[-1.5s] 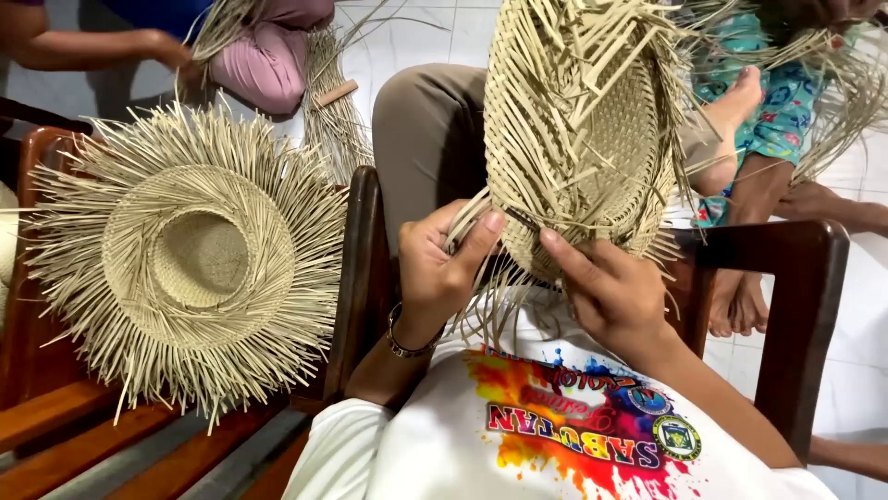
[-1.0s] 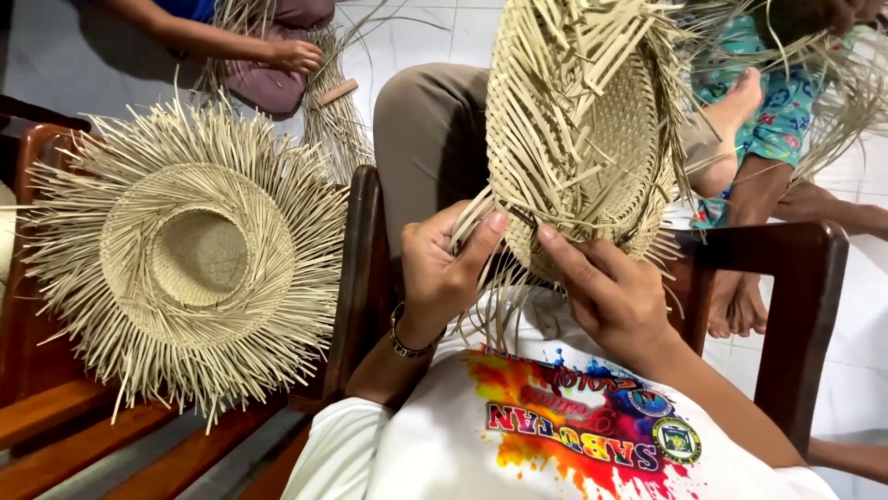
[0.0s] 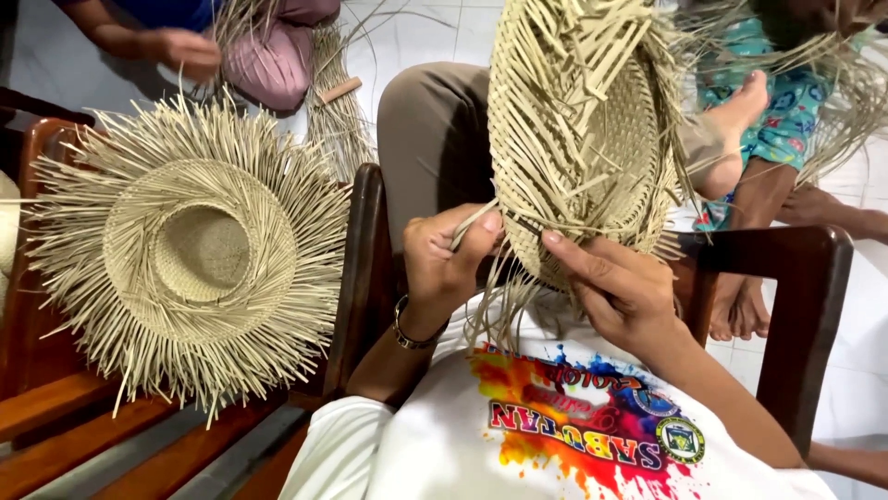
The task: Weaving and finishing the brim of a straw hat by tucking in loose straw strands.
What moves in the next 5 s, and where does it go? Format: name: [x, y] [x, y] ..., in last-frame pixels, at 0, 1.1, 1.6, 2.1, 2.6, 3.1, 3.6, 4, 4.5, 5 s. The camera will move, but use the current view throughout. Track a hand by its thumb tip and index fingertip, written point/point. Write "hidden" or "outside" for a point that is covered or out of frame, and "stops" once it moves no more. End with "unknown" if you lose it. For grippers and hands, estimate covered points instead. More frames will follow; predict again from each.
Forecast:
partly woven straw hat with braided rim: [583, 136] [585, 138] [586, 138] [581, 136] [578, 136] [575, 131] [564, 135] [537, 150] [531, 160] [533, 164]
metal weaving needle with wooden handle: [530, 226] [532, 217] [528, 217] [518, 224] [515, 223] [512, 223] [514, 218] [505, 229] [522, 242] [538, 263]
left hand: [492, 217]/[510, 231] [433, 199]/[462, 192] [455, 268]/[472, 269] [483, 209]/[477, 209] [490, 203]/[483, 203] [488, 200]/[475, 196] [486, 218]/[497, 220] [466, 220]/[476, 225] [456, 230]/[470, 236] [460, 236]/[473, 249]
right hand: [572, 262]/[544, 238] [572, 254]/[551, 228] [566, 253]/[543, 230] [552, 255]/[529, 228] [555, 258]/[529, 231] [552, 259]/[523, 230] [553, 261]/[523, 237] [536, 267]/[508, 241] [555, 273]/[535, 263] [550, 280]/[543, 310]

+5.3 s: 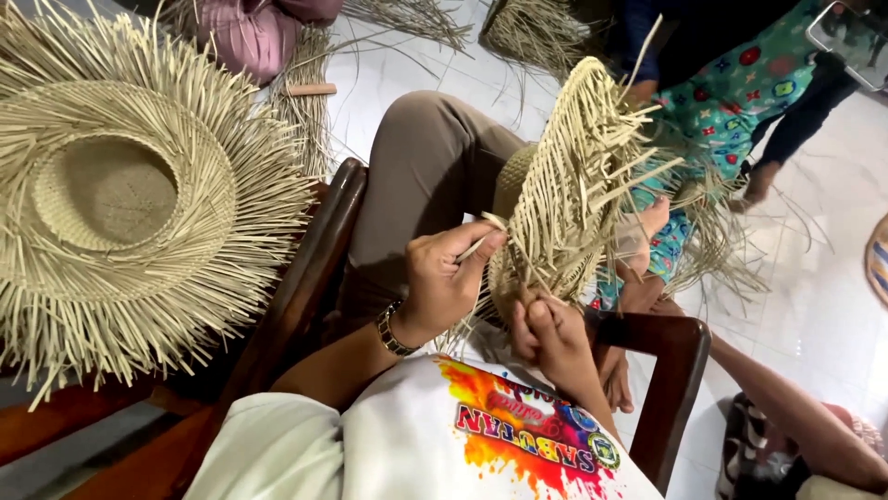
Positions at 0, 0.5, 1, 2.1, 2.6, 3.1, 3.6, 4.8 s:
partly woven straw hat with braided rim: [561, 194] [564, 195] [560, 188] [572, 187] [576, 188] [588, 191] [586, 189] [581, 185]
metal weaving needle with wooden handle: [526, 285] hidden hidden hidden hidden [545, 248] [541, 252] [535, 251]
left hand: [496, 230]/[504, 239] [498, 225]/[508, 223] [492, 213]/[500, 198] [514, 234]/[514, 241] [502, 226]/[510, 230] [520, 232]/[529, 234] [520, 227]/[529, 227] [511, 226]/[518, 224]
right hand: [533, 297]/[519, 342] [541, 297]/[522, 303] [544, 323]/[521, 337] [554, 308]/[577, 264] [582, 305]/[578, 287] [586, 292]/[563, 275] [556, 286]/[547, 267] [550, 288]/[539, 264]

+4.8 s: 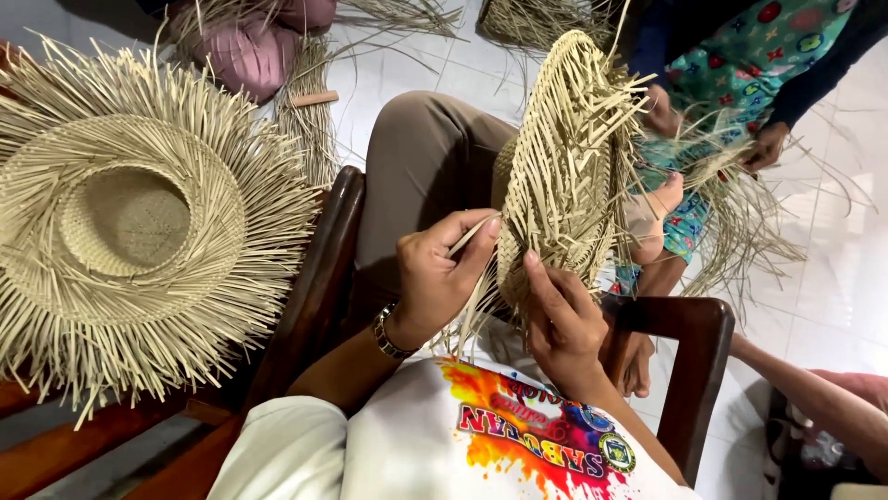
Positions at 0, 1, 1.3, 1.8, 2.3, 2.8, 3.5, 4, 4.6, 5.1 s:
metal weaving needle with wooden handle: [523, 244] [523, 246] [525, 247] [520, 242] [532, 244] [545, 246] [575, 247] [554, 242] [525, 275] [521, 272]
left hand: [492, 222]/[499, 219] [494, 222]/[504, 221] [498, 221]/[508, 220] [501, 225]/[504, 205] [499, 231]/[498, 215] [492, 233]/[503, 219] [496, 227]/[508, 206] [505, 227]/[517, 206] stops
right hand: [542, 281]/[526, 258] [532, 279]/[526, 257] [532, 281]/[529, 258] [531, 278]/[525, 253] [535, 281]/[532, 258] [548, 237]/[553, 233] [542, 237]/[565, 241] [542, 238]/[541, 260] [537, 243]/[523, 228] [533, 242]/[524, 236]

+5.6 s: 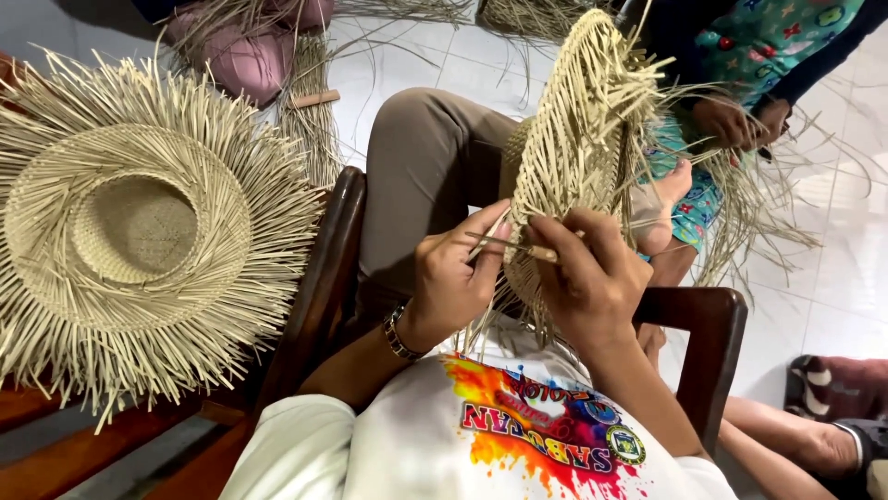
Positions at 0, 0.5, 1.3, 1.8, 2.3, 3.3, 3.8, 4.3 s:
metal weaving needle with wooden handle: [529, 250] [572, 238] [561, 250] [566, 246] [549, 243] stops
left hand: [501, 231]/[511, 206] [506, 227]/[520, 206] [480, 216]/[488, 214] [427, 189]/[433, 160] [496, 217]/[511, 216] [511, 223]/[524, 221] stops
right hand: [543, 225]/[537, 222] [547, 243]/[553, 249] [542, 250]/[550, 255] [542, 248]/[549, 256] [567, 272]/[561, 241] [581, 280]/[563, 259] [564, 273]/[554, 254] [573, 279]/[561, 258]

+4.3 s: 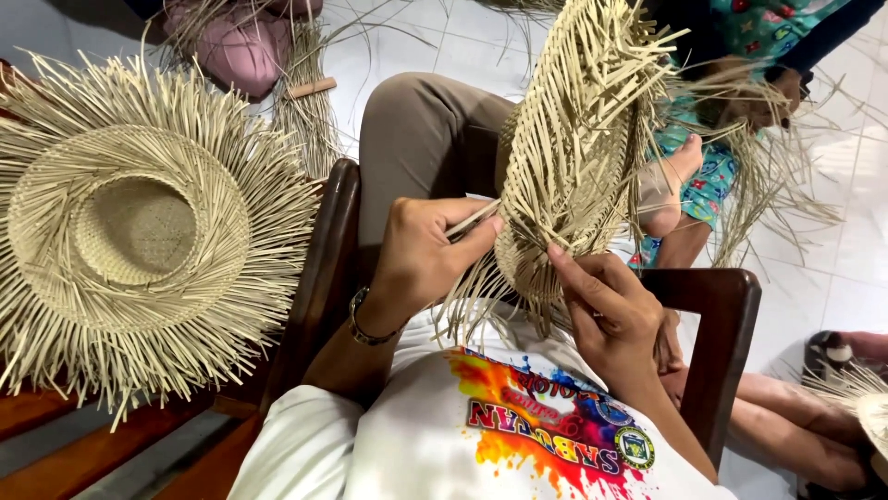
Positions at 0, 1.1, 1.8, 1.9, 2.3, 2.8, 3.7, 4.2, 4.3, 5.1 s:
partly woven straw hat with braided rim: [574, 144] [566, 141] [565, 140] [562, 141] [560, 144] [564, 150] [558, 148] stops
metal weaving needle with wooden handle: [537, 239] [524, 229] [523, 234] [523, 235] [523, 233] [517, 231] [504, 227] stops
left hand: [491, 221]/[505, 218] [492, 223]/[504, 215] [481, 213]/[499, 212] [480, 210]/[499, 209] [476, 211]/[497, 214] [421, 198]/[459, 183] [471, 205]/[467, 204] [476, 199]/[473, 198] [478, 198]/[473, 194] [489, 213]/[486, 209]
right hand: [566, 273]/[552, 252] [552, 265]/[539, 244] [552, 262]/[534, 244] [560, 261]/[543, 249] [562, 253]/[537, 242] [539, 253]/[536, 233] [518, 257]/[515, 234] [523, 256]/[519, 236] [521, 255]/[517, 235] [518, 253]/[512, 231]

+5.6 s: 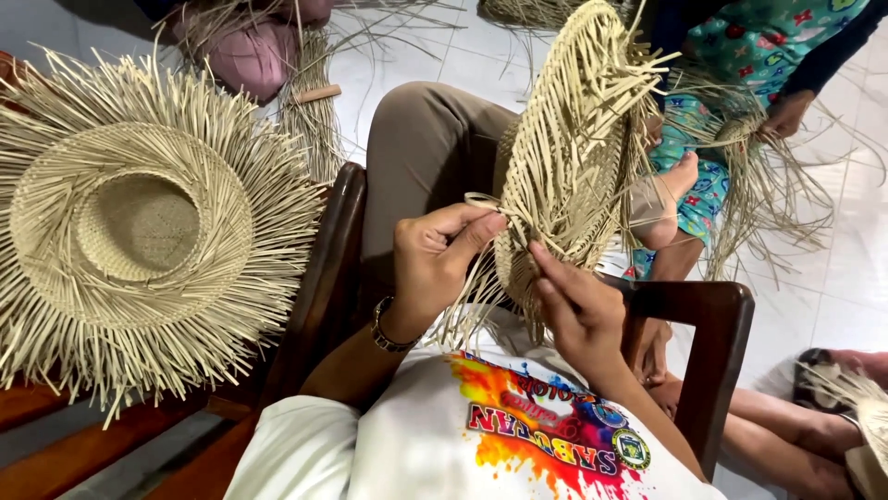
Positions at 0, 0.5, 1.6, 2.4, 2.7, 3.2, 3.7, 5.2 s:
metal weaving needle with wooden handle: [527, 239] [542, 253] hidden hidden [544, 245] [536, 235] [534, 229] [532, 246]
left hand: [500, 213]/[505, 220] [509, 216]/[512, 204] [488, 205]/[495, 194] [482, 216]/[493, 204] [496, 226]/[509, 215] [500, 221]/[516, 212] [503, 222]/[515, 205] [506, 220]/[511, 205]
right hand: [541, 276]/[534, 246] [566, 293]/[548, 259] [558, 295]/[557, 263] [619, 282]/[596, 296] [579, 271]/[553, 261] [554, 269]/[551, 252] [542, 270]/[548, 241] [555, 276]/[541, 256]

